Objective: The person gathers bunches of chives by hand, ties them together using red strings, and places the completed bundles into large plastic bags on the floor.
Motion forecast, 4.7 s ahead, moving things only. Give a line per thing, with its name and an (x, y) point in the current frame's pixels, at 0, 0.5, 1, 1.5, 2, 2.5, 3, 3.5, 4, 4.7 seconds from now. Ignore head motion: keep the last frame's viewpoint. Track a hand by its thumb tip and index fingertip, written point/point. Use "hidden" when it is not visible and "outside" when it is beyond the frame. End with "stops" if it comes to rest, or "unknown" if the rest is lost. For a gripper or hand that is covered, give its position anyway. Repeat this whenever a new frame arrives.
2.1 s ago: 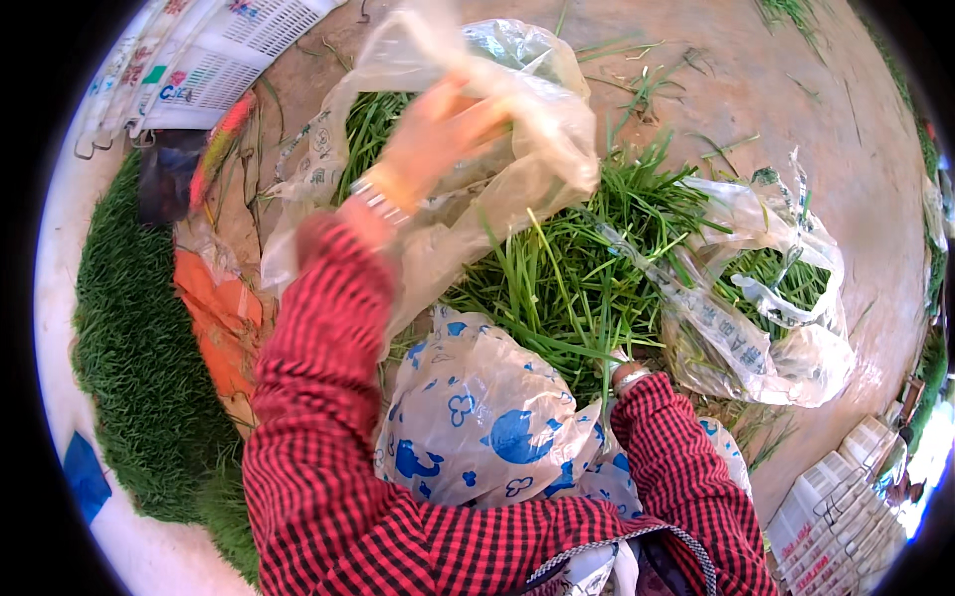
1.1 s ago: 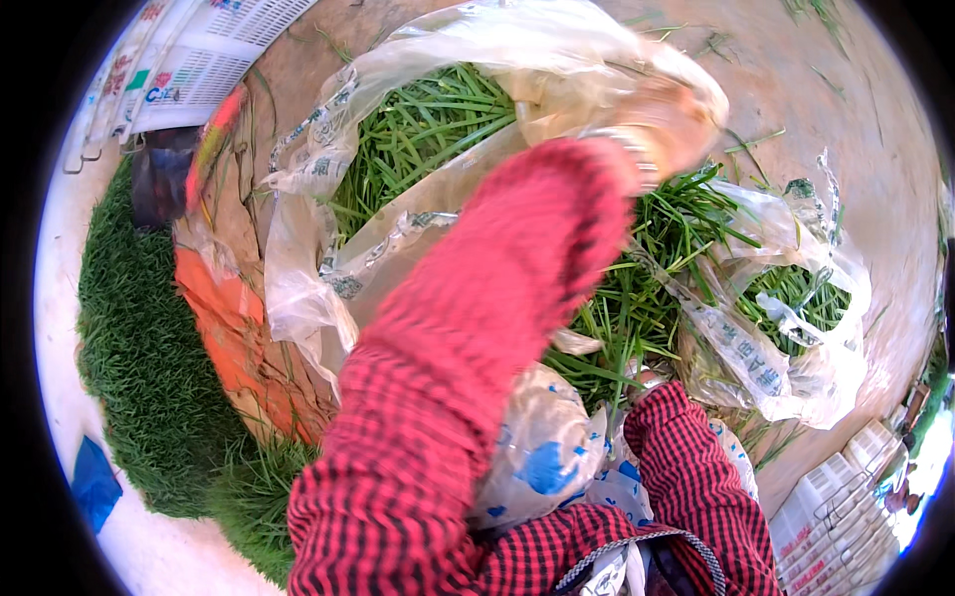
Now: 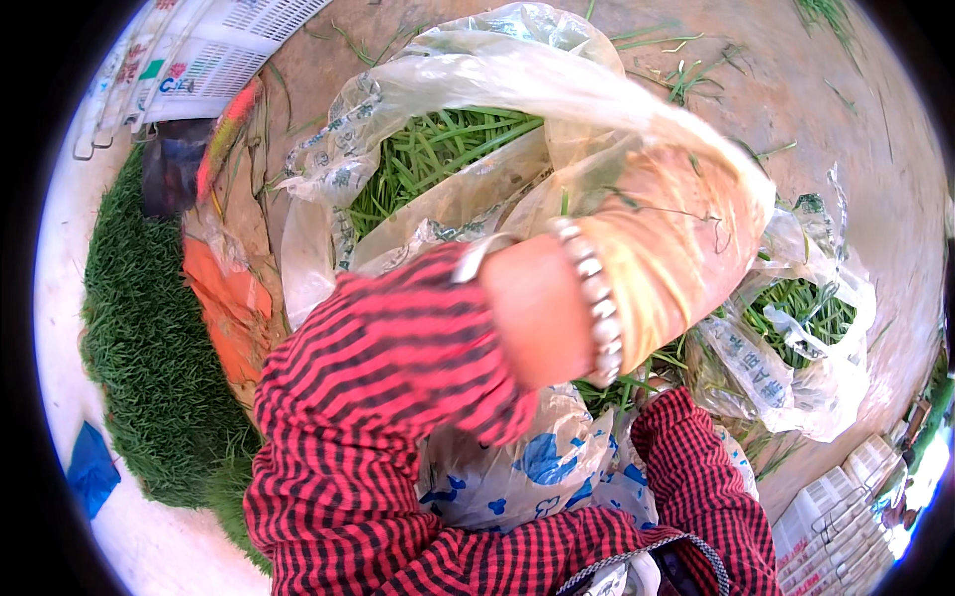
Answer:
translucent plastic bag of chive scraps: (463, 164) (449, 145) (501, 176) (511, 186) (584, 190) (563, 144) (544, 149) (552, 148) (529, 170) (472, 138)
heap of loose chive scraps: (634, 384) (634, 384) (634, 384) (608, 327) (631, 368) (607, 302) (557, 280) (567, 264) (592, 377) (564, 278)
left hand: (724, 209)/(723, 192) (729, 149)/(711, 142) (369, 157)/(314, 106) (368, 145)/(376, 137) (600, 309)/(613, 277) (453, 217)/(466, 189) (474, 219)/(482, 193) (494, 230)/(499, 199) (460, 329)/(481, 274) (426, 251)/(385, 204)
right hand: (617, 350)/(621, 348) (617, 348)/(620, 347) (619, 348)/(623, 347) (623, 348)/(625, 347) (624, 411)/(635, 382) (626, 334)/(606, 338) (651, 369)/(650, 371) (563, 347)/(569, 335) (550, 296)/(549, 249) (648, 305)/(664, 284)

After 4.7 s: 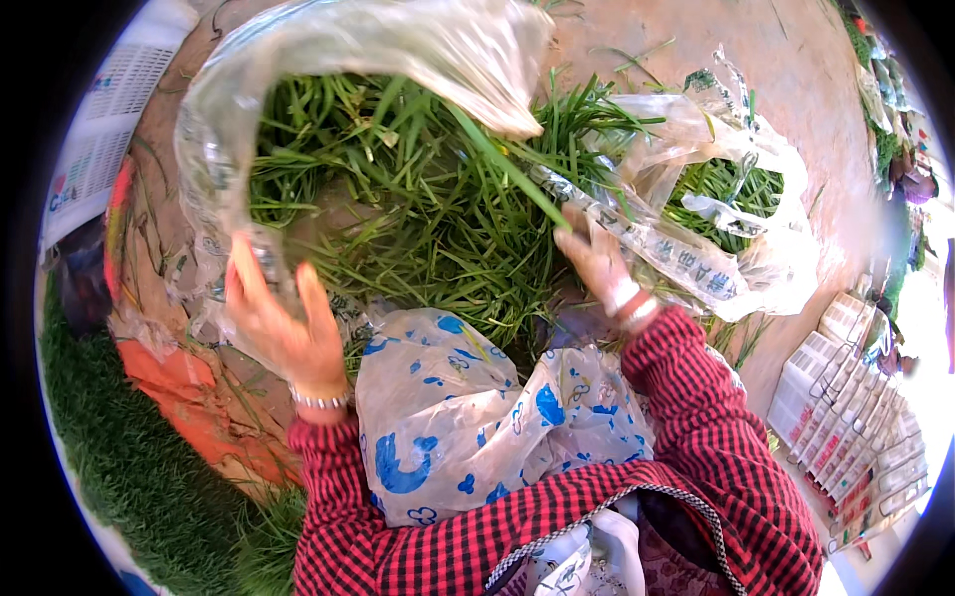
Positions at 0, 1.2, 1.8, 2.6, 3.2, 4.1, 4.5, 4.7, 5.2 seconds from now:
translucent plastic bag of chive scraps: (321, 134) (289, 171) (289, 171) (289, 171) (218, 217) (243, 264) (275, 219) stops
heap of loose chive scraps: (463, 238) (460, 263) (504, 251) (275, 105) (313, 80) (258, 211) (285, 191) stops
handful of loose chive scraps: hidden hidden hidden hidden hidden (484, 213) (484, 213) (484, 213) (444, 199)
left hand: (300, 265)/(245, 235) (401, 289)/(402, 281) (470, 243)/(490, 238) (254, 153)/(275, 131) (376, 358)/(310, 281) (158, 476)/(167, 446) (327, 384)/(327, 381) (377, 335)/(374, 330) (415, 263)/(404, 238)
right hand: (559, 236)/(570, 211) (486, 257)/(517, 194) (523, 259)/(497, 217) (327, 185)/(305, 67) (337, 136)/(333, 63) (524, 225)/(522, 216) (549, 308)/(558, 315) (474, 244)/(481, 249) (421, 247)/(445, 180)

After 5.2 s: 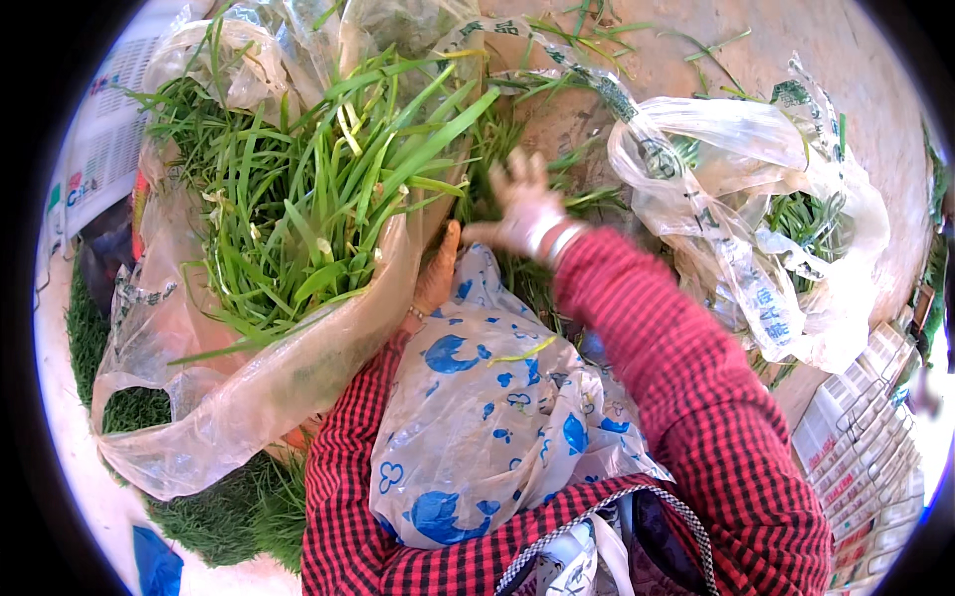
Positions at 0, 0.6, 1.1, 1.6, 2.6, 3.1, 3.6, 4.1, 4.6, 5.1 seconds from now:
translucent plastic bag of chive scraps: (291, 238) (219, 243) (234, 246) (194, 266) stops
white printed plastic bag of long chives: (761, 223) (761, 223) (761, 223) (771, 245) (751, 212) (756, 226) (797, 230) (815, 251) (800, 235) (807, 243)
heap of loose chive scraps: (306, 194) (273, 206) (251, 249) (185, 309) stops
handful of loose chive scraps: (500, 186) (634, 240) (103, 254) hidden hidden hidden hidden hidden hidden hidden
left hand: (462, 250)/(452, 221) (435, 318)/(405, 247) (381, 372)/(342, 344) (488, 469)/(435, 480) (659, 426)/(649, 382) (732, 279)/(701, 269) (907, 260)/(916, 173) (925, 316)/(936, 296) unknown
right hand: (469, 235)/(503, 162) (648, 232)/(643, 170) (164, 306)/(197, 90) (795, 403)/(800, 363) (736, 324)/(739, 309) (791, 354)/(787, 341) unknown

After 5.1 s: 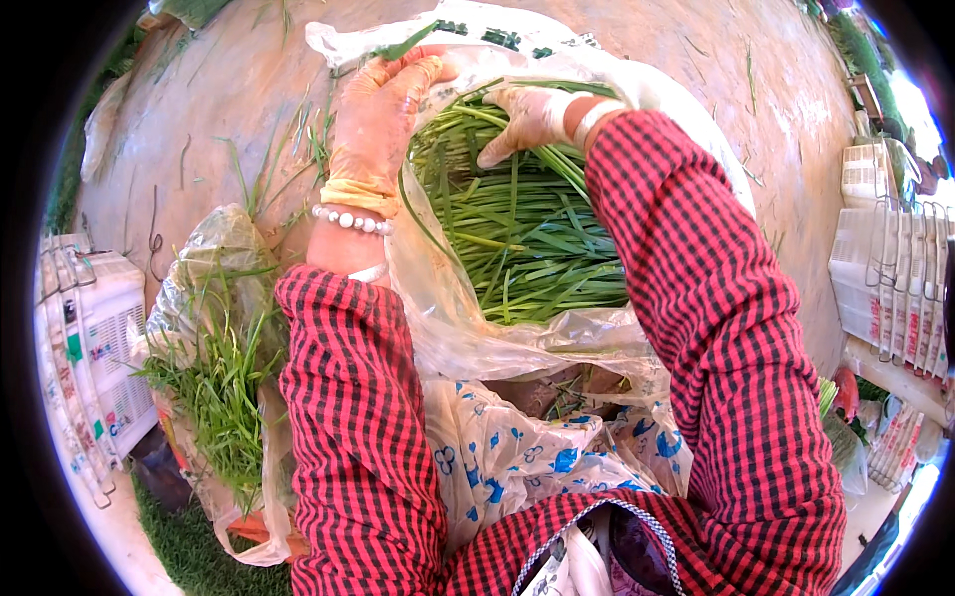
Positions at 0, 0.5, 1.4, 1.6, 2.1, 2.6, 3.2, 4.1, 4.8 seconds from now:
white printed plastic bag of long chives: (545, 209) (540, 210) (565, 215) (576, 218) (621, 234) (639, 226) (677, 241) (525, 238) (551, 202)
bunch of long green chives: (485, 134) (459, 152) (540, 110) (588, 105) (630, 191) (604, 225) (704, 195) (709, 218) (836, 386)
left hand: (440, 62)/(443, 57) (409, 68)/(414, 65) (515, 113)/(493, 79) (527, 78)/(532, 60) (605, 160)/(619, 135) (561, 241)/(585, 181) (743, 148)/(691, 120) (510, 217)/(493, 173) (685, 340)/(694, 225)
right hand: (488, 163)/(492, 100) (495, 176)/(481, 125) (529, 135)/(534, 84) (573, 122)/(583, 78) (587, 187)/(624, 134) (575, 238)/(631, 163) (687, 207)/(706, 156) (777, 228)/(766, 206) (870, 393)/(893, 358)

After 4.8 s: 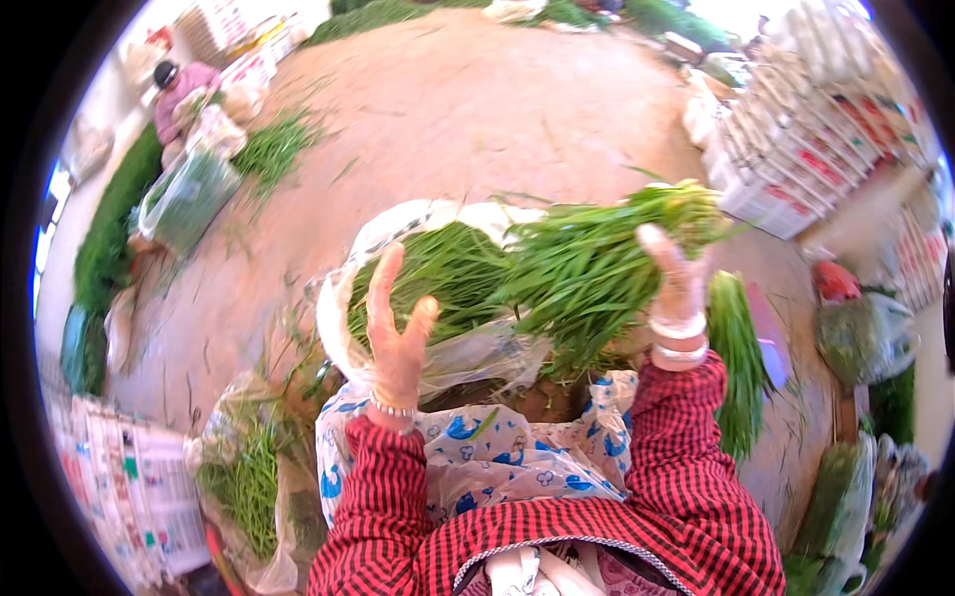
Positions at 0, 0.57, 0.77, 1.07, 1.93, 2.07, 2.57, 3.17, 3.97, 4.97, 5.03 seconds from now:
bunch of long green chives: (612, 261) (479, 322) (509, 331) (560, 333) (624, 370) (625, 369) (619, 372) (619, 342) (621, 279) (486, 403) (471, 399)
left hand: (432, 303)/(397, 253) (510, 318)/(497, 279) (498, 292)/(498, 277) (558, 286)/(559, 280) (620, 361)/(637, 361) (623, 361)/(641, 361) (652, 379)/(664, 385) (643, 349)/(666, 359) (602, 382)/(603, 363) (469, 516)/(480, 490) (464, 508)/(477, 486)
right hand: (645, 234)/(665, 194) (423, 336)/(405, 217) (522, 374)/(521, 285) (574, 368)/(579, 322) (608, 383)/(623, 372) (600, 376)/(629, 362) (635, 385)/(643, 378) (658, 389)/(671, 365) (655, 306)/(611, 285) (638, 273)/(634, 279) (625, 307)/(625, 299)

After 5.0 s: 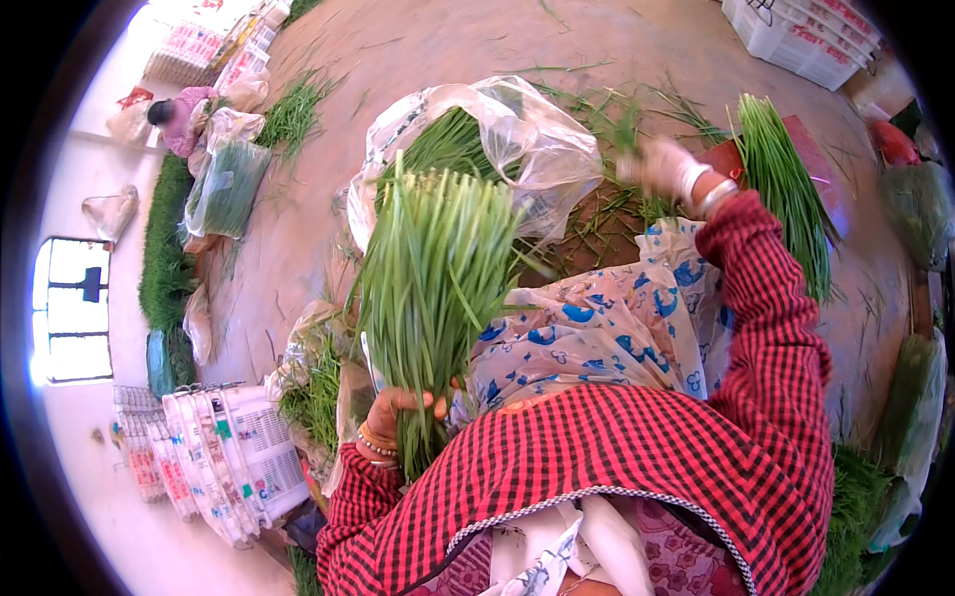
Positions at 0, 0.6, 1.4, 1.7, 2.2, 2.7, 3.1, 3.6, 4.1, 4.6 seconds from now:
bunch of long green chives: (430, 291) (433, 285) (429, 282) (438, 280) (429, 280) (427, 285) (445, 295) (485, 323) (459, 285) (447, 278)
left hand: (423, 401)/(449, 378) (419, 392)/(443, 363) (413, 390)/(448, 373) (424, 398)/(446, 361) (418, 388)/(433, 354) (431, 386)/(426, 346) (442, 383)/(432, 342) (466, 390)/(462, 349) (438, 376)/(434, 336) (429, 373)/(423, 345)
right hand: (621, 161)/(627, 153) (573, 183)/(576, 165) (568, 231)/(566, 194) (522, 227)/(519, 234) (527, 240)/(521, 221) (521, 250)/(526, 236) (574, 188)/(579, 147) (461, 277)/(451, 267) (537, 218)/(531, 163) (586, 172)/(587, 160)

